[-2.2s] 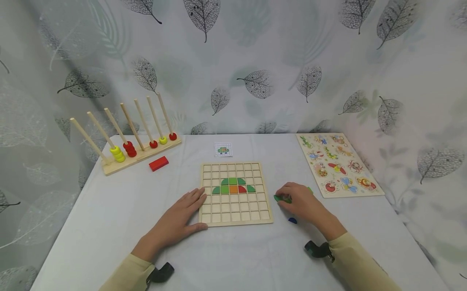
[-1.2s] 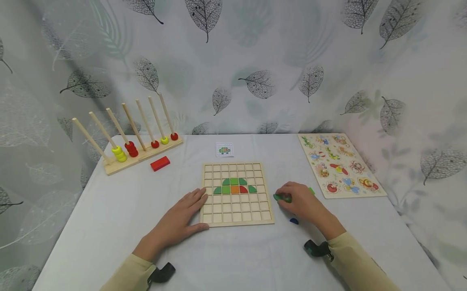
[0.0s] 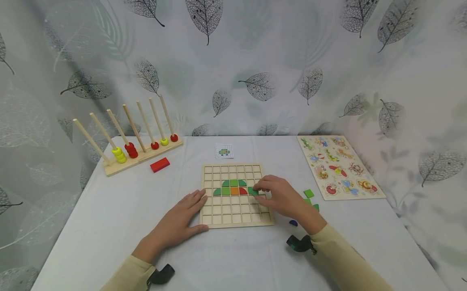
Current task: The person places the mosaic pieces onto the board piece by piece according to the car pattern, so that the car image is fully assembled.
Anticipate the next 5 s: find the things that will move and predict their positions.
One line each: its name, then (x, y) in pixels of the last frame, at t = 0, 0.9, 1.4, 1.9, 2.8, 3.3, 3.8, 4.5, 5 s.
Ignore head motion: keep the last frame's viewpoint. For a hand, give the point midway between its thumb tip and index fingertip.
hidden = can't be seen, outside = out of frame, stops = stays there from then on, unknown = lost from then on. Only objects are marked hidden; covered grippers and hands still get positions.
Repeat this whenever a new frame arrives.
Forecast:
dark green quarter-circle tile: (255, 192) (231, 196) (221, 196) (217, 199) stops
right hand: (257, 196) (233, 198) (222, 198) (219, 200) (219, 202) (220, 201) (227, 195) (261, 187) (279, 188)

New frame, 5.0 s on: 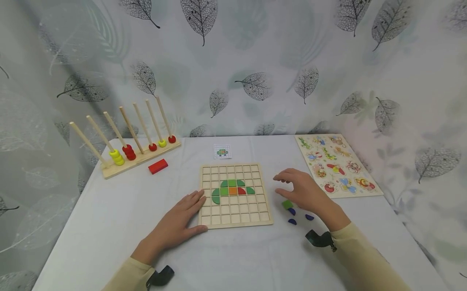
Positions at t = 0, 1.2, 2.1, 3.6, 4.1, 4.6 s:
light green square tile: (287, 205) (286, 203) (281, 199) (252, 192) (243, 191) (233, 194)
right hand: (277, 187) (289, 204) (284, 201) (256, 194) (245, 194) (235, 196)

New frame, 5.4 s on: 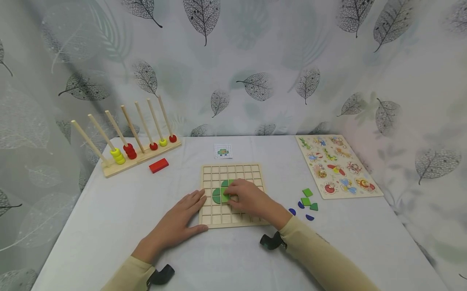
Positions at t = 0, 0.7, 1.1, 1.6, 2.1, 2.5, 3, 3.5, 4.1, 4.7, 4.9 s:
right hand: (227, 200) (228, 201) (227, 201) (231, 199) (247, 195) (265, 188) (286, 185) (302, 185) (309, 190) (309, 194) (310, 194)

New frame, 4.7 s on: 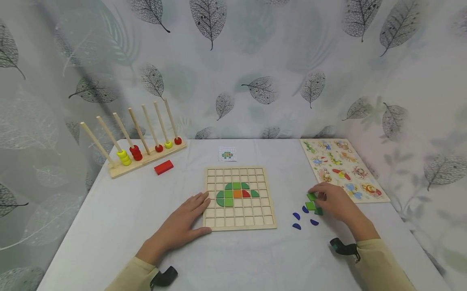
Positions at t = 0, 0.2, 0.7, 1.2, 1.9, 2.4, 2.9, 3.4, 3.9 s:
light green square tile: (312, 196) (311, 196) (311, 196) (307, 193) (295, 190) (285, 189) (271, 190) (258, 194) (250, 196)
right hand: (314, 198) (314, 198) (314, 198) (310, 195) (297, 192) (287, 192) (274, 194) (261, 196) (251, 199)

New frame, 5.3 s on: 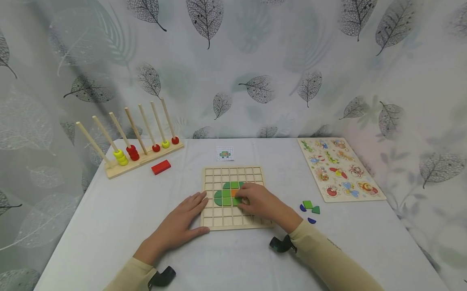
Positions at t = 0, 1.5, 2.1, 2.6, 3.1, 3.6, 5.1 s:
right hand: (238, 204) (248, 199) (274, 191) (290, 189) (305, 191) (311, 198) (306, 203)

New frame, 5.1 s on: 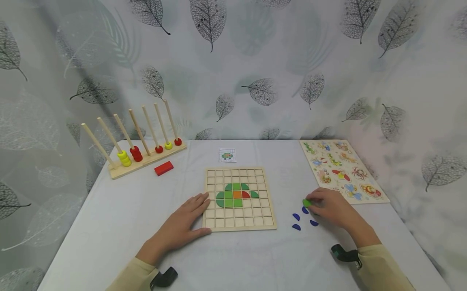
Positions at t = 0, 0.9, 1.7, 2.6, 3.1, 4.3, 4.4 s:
light green square tile: (307, 203) (293, 194) (275, 194) (254, 198) (248, 202) stops
right hand: (309, 205) (296, 198) (278, 198) (257, 200) (250, 205) (257, 199) (263, 198)

